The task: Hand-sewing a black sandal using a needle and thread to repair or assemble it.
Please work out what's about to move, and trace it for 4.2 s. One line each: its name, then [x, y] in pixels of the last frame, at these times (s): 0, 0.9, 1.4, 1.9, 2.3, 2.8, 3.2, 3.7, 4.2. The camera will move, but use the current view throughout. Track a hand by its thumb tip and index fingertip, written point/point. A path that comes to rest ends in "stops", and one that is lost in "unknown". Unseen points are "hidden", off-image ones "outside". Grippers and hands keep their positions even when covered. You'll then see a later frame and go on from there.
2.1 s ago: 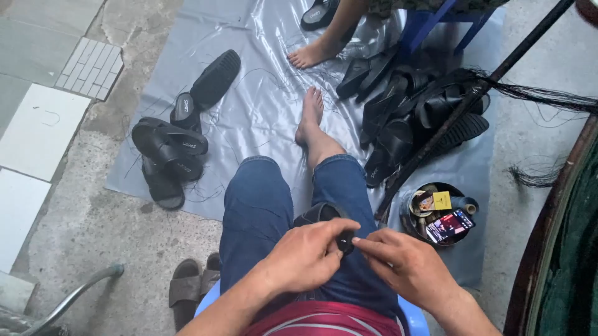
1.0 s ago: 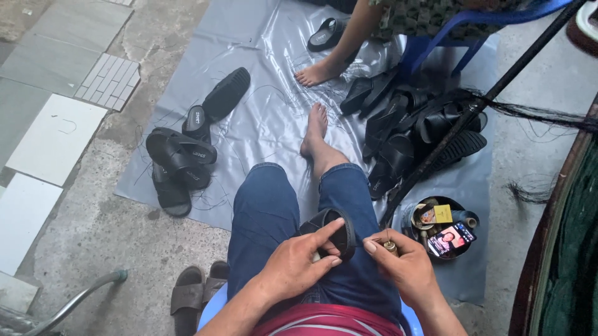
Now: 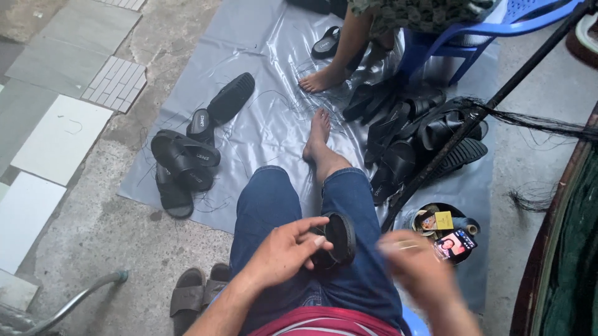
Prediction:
brass-handled stitching awl: [404, 247] [386, 257] [389, 259] [392, 259] [406, 229] [361, 245] [358, 245] [366, 247] [369, 247]
black sewing thread: [360, 245] [340, 254] [358, 250] [363, 256] [311, 226] [325, 230] [349, 248] [360, 249] [363, 248]
left hand: [320, 239]/[329, 221] [316, 262]/[320, 260] [347, 273]/[342, 242] [340, 247]/[347, 235] [253, 177]/[250, 166] [311, 219]/[314, 207] [349, 253]/[346, 244] [358, 252]/[355, 250] [361, 250]/[359, 250]
right hand: [383, 249]/[382, 243] [364, 257]/[363, 254] [370, 258]/[359, 249] [371, 260]/[374, 266] [422, 240]/[403, 228] [378, 260]/[359, 244] [379, 259]/[358, 245] [384, 260]/[364, 244] [387, 258]/[369, 245]

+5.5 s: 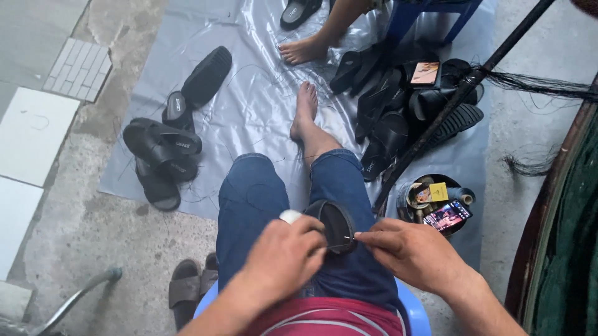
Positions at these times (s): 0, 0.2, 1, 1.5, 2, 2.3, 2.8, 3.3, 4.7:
black cross-strap sandal: [329, 224] [329, 223] [333, 223] [322, 229] [320, 232] [318, 232] [318, 232] [318, 232] [308, 200]
brass-handled stitching awl: [354, 237] [351, 239] [383, 237] [377, 246] [378, 234] [379, 236] [382, 240] [381, 231] [355, 262]
black sewing thread: [336, 245] [343, 240] [368, 236] [351, 245] [331, 238] [255, 243] [325, 238] [354, 243] hidden
left hand: [324, 249]/[321, 247] [326, 258]/[325, 262] [344, 239]/[359, 232] [326, 258]/[337, 216] [304, 249]/[311, 222] [143, 215]/[151, 218] [294, 249]/[298, 227] [294, 293]/[313, 300] [318, 259]/[321, 215]
right hand: [372, 249]/[356, 238] [371, 251]/[353, 240] [409, 255]/[380, 235] [359, 250]/[358, 254] [350, 238]/[351, 239] [584, 175]/[577, 177] [371, 248]/[355, 215] [362, 235]/[362, 239] [329, 258]/[331, 261]

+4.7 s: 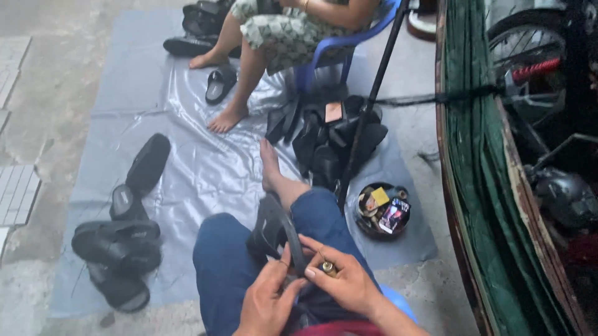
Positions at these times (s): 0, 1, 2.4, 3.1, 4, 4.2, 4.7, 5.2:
black cross-strap sandal: [277, 235] [285, 244] [281, 239] [283, 237] [279, 235] [280, 234] [282, 234] [283, 231]
brass-handled stitching awl: [327, 267] [341, 245] [316, 236] [314, 242] [320, 243] [321, 243] [317, 241] [316, 243]
left hand: [301, 281]/[291, 243] [317, 270]/[297, 240] [307, 252]/[305, 250] [310, 251]/[308, 248] [310, 246]/[310, 246] [310, 247]/[310, 245] [311, 247]/[311, 245] [307, 251]/[311, 248]
right hand: [307, 272]/[310, 275] [324, 253]/[334, 257] [333, 241]/[315, 235] [334, 242]/[313, 238] [338, 243]/[316, 239] [340, 242]/[319, 241] [327, 242]/[314, 237] [331, 247]/[315, 242]

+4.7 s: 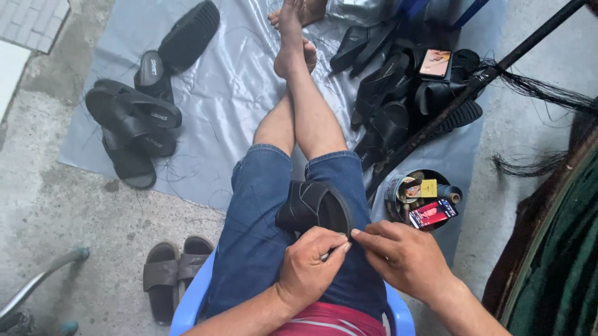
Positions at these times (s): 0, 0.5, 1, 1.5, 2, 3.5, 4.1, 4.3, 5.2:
black cross-strap sandal: [315, 208] [322, 210] [318, 209] [315, 215] [313, 217] [306, 216] [315, 221] [314, 215] [310, 219]
brass-handled stitching awl: [354, 237] [352, 239] [372, 240] [385, 246] [379, 254] [366, 239] [376, 253] [378, 249] [349, 245]
black sewing thread: [349, 242] [350, 245] [362, 238] [355, 243] [352, 252] [321, 248] [343, 249] [342, 245] [294, 206]
left hand: [345, 244]/[347, 243] [342, 254]/[347, 250] [339, 243]/[357, 231] [324, 251]/[337, 221] [321, 259]/[331, 223] [295, 265]/[305, 263] [310, 260]/[323, 241] [328, 253]/[330, 233] [234, 196]/[227, 178]
right hand: [366, 244]/[353, 232] [368, 253]/[352, 238] [402, 264]/[371, 240] [365, 245]/[362, 243] [362, 254]/[364, 264] [340, 226]/[340, 225] [353, 252]/[347, 247] [351, 250]/[346, 246] [370, 263]/[351, 244]

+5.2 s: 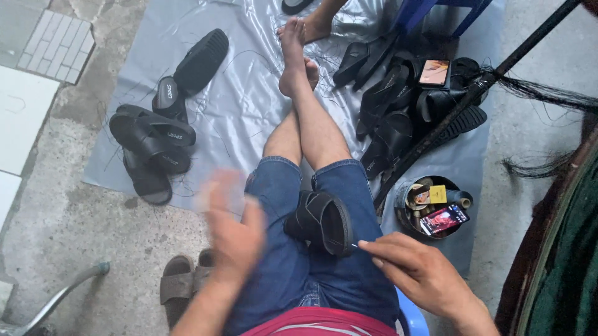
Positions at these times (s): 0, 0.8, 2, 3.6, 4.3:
brass-handled stitching awl: [358, 245] [360, 242] [355, 246] [372, 257] hidden
black sewing thread: [304, 210] [355, 248] [346, 243] [336, 255] [305, 227]
left hand: [248, 202]/[241, 186] [353, 253]/[352, 247] [325, 262]/[329, 264] [316, 269]/[326, 222] [238, 211]/[241, 196]
right hand: [379, 262]/[360, 244] [382, 257]/[361, 239] [374, 257]/[357, 243] [352, 258]/[339, 252] [281, 73]/[300, 33]

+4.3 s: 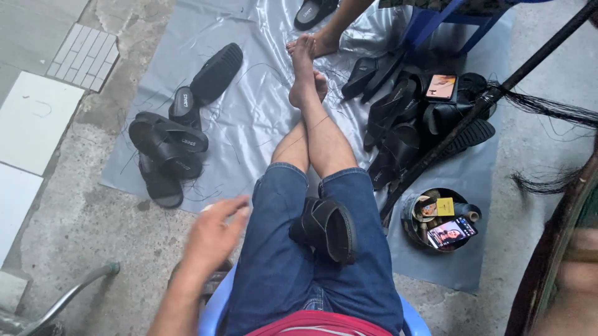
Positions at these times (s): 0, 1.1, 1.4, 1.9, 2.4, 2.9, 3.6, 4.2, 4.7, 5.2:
black cross-strap sandal: [324, 230] [330, 225] [333, 228] [328, 219] [325, 218] [325, 227] [322, 219] [327, 216] stops
brass-handled stitching awl: hidden [393, 258] [391, 255] [387, 264] [388, 266] [358, 255] [356, 254] [368, 254] [362, 250] [362, 252]
black sewing thread: [313, 233] [357, 256] [358, 255] [345, 244] [330, 233] [314, 221] [349, 261] [362, 259] stops
left hand: [250, 213]/[253, 199] [342, 264]/[343, 237] [341, 249]/[348, 239] [350, 278]/[347, 234] [341, 262]/[340, 253] [272, 251]/[287, 233] [348, 265]/[345, 257] [360, 262]/[361, 257] [356, 262]/[356, 256] [349, 261]/[359, 259]
right hand: [294, 86]/[313, 49] [368, 259]/[362, 257] [366, 253]/[364, 255] [365, 264]/[365, 266] [369, 263]/[368, 259] [378, 276]/[360, 255] [378, 271]/[357, 253] [389, 267]/[369, 253] [376, 260]/[364, 251] [375, 266]/[361, 250]

